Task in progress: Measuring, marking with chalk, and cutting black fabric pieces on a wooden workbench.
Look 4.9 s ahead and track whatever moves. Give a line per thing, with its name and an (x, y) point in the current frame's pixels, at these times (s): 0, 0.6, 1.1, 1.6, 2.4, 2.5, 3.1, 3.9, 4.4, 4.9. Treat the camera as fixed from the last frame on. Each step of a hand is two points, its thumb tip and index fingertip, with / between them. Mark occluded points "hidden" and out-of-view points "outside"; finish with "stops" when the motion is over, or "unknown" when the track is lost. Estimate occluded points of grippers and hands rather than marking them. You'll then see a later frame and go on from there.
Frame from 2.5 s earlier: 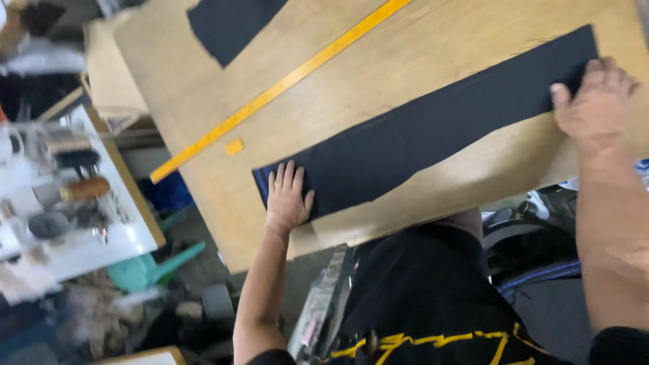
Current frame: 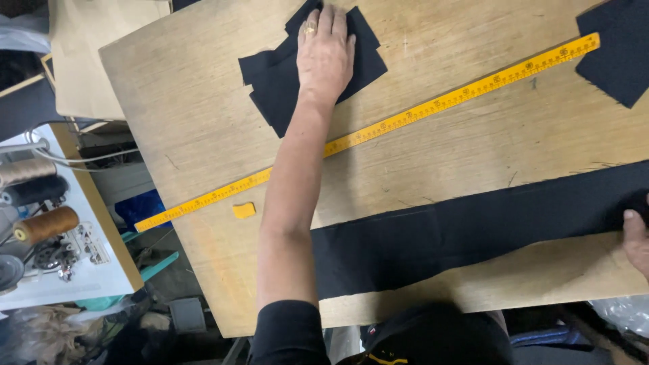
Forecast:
narrow black fabric strip: (357, 49) (366, 61) (380, 80) (414, 182) (410, 182) (409, 181) (399, 187) (437, 202) (462, 235) (496, 224)

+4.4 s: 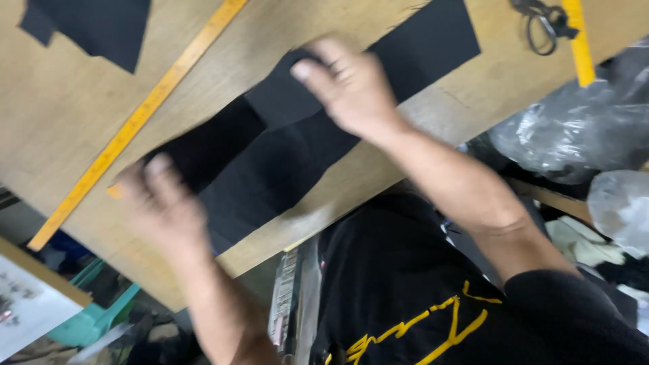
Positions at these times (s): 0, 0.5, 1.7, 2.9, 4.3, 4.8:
narrow black fabric strip: (231, 127) (340, 115) (336, 113) (322, 142) stops
yellow tailor's chalk: (116, 191) (116, 191) (116, 191) (202, 240) (203, 189) (201, 189)
left hand: (155, 163)/(150, 165) (212, 192)/(215, 196) (215, 179)/(212, 181) (203, 243)/(207, 242) (207, 192)/(206, 201) (206, 191)/(205, 203)
right hand: (300, 64)/(300, 52) (463, 20)/(472, 38) (395, 47)/(398, 35) (307, 144)/(309, 141) (238, 219)/(220, 192) (241, 216)/(219, 193)

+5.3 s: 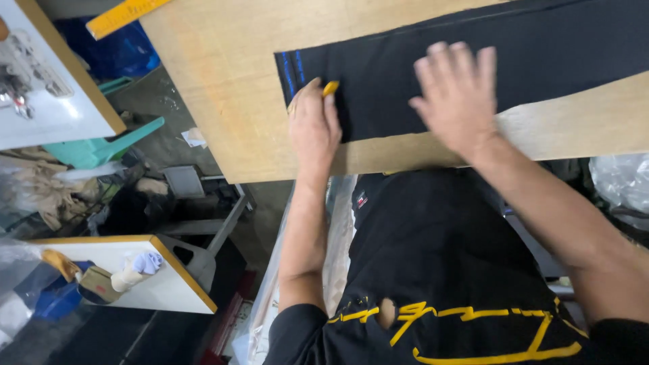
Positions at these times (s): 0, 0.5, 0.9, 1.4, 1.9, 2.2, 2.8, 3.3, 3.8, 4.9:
narrow black fabric strip: (512, 61) (512, 61) (512, 61) (512, 61) (512, 61) (512, 61) (558, 41) (547, 41) (533, 43) (501, 54)
yellow tailor's chalk: (331, 88) (241, 133) (365, 69) (375, 54) (404, 93) (464, 98) (491, 86) (489, 84) (485, 85) (495, 88)
left hand: (329, 97)/(324, 88) (243, 136)/(252, 135) (362, 78)/(356, 75) (371, 61)/(362, 61) (392, 97)/(388, 92) (442, 101)/(435, 100) (459, 93)/(455, 89) (457, 91)/(453, 89) (454, 93)/(450, 88) (464, 95)/(456, 89)
right hand: (412, 104)/(421, 65) (439, 93)/(445, 56) (396, 109)/(399, 73) (395, 106)/(399, 71) (442, 93)/(453, 58) outside outside outside outside outside

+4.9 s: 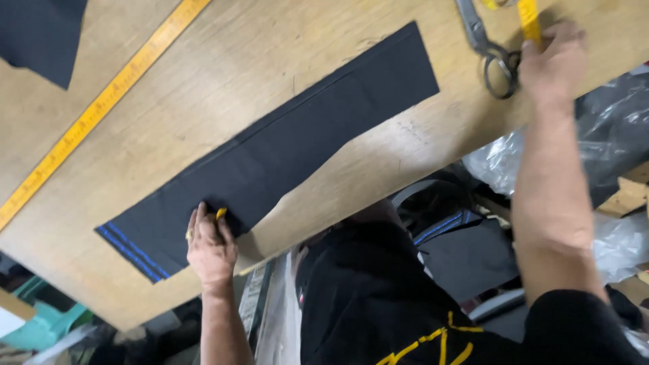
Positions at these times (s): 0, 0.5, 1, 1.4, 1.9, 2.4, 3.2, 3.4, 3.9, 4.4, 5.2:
yellow tailor's chalk: (221, 213) (216, 219) (185, 273) (159, 282) (144, 272) (144, 268) (151, 244) (149, 228) (152, 226) (152, 223) (155, 220)
short yellow ruler: (528, 16) (404, 92) (280, 168) (174, 223) (163, 225) (163, 221) (175, 215) stops
left hand: (218, 219)/(212, 216) (217, 223)/(211, 222) (184, 281)/(184, 275) (156, 289)/(158, 286) (140, 279)/(143, 276) (141, 275)/(141, 271) (147, 253)/(147, 250) (144, 236)/(147, 234) (149, 233)/(150, 233) (151, 231)/(152, 231) (155, 226)/(153, 229)

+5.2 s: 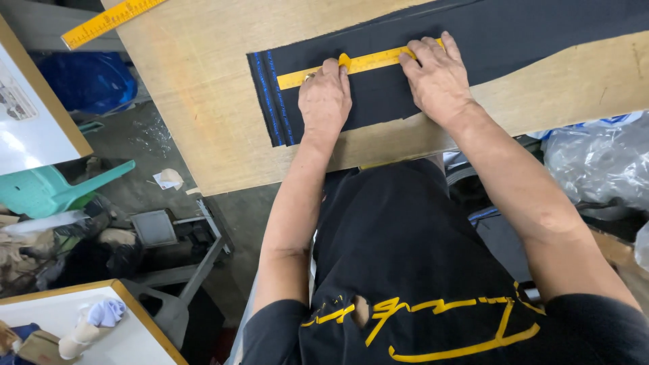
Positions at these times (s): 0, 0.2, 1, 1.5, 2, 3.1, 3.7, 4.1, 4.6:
yellow tailor's chalk: (345, 61) (344, 60) (343, 61) (344, 61) (279, 107) (236, 136) stops
short yellow ruler: (365, 63) (365, 63) (367, 62) (367, 64) (369, 63) (295, 123) (293, 122) (294, 123) (258, 107)
left hand: (343, 67)/(336, 71) (344, 67)/(336, 69) (343, 69)/(336, 71) (344, 68)/(337, 73) (279, 116)/(279, 117) (309, 186)/(315, 190) (305, 180)/(314, 190) (307, 180)/(314, 190) (271, 184)/(281, 187)
right hand: (410, 68)/(404, 55) (408, 66)/(404, 54) (403, 58)/(406, 60) (398, 53)/(408, 60) (397, 58)/(399, 51) (313, 115)/(298, 92) (308, 110)/(290, 82) (306, 119)/(292, 82) (314, 106)/(306, 72)

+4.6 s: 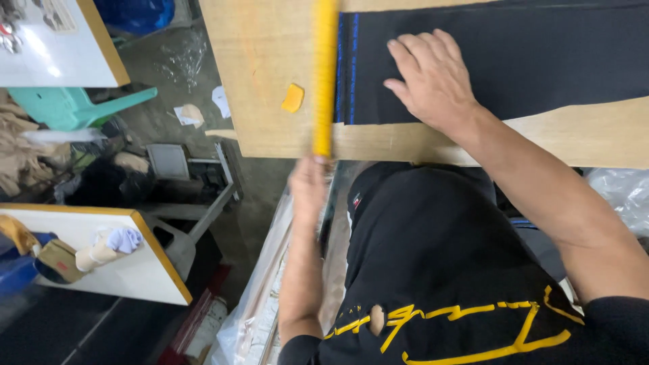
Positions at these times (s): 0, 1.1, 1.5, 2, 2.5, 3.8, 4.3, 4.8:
yellow tailor's chalk: (293, 98) (293, 86) (290, 88) (289, 94) (285, 83) (288, 85) (286, 84) (287, 90)
short yellow ruler: (324, 71) (250, 14) stops
left hand: (317, 158)/(326, 162) (299, 94)/(277, 77) (295, 97)/(282, 92) (297, 97)/(285, 89) (292, 88)/(279, 80) (296, 91)/(270, 74) (293, 92)/(275, 79) (291, 97)/(277, 88)
right hand: (388, 84)/(392, 44) (512, 83)/(551, 50) (511, 88)/(551, 55) (511, 86)/(550, 54) (508, 92)/(546, 61) (516, 93)/(554, 64) (518, 97)/(549, 68) (505, 94)/(545, 64)

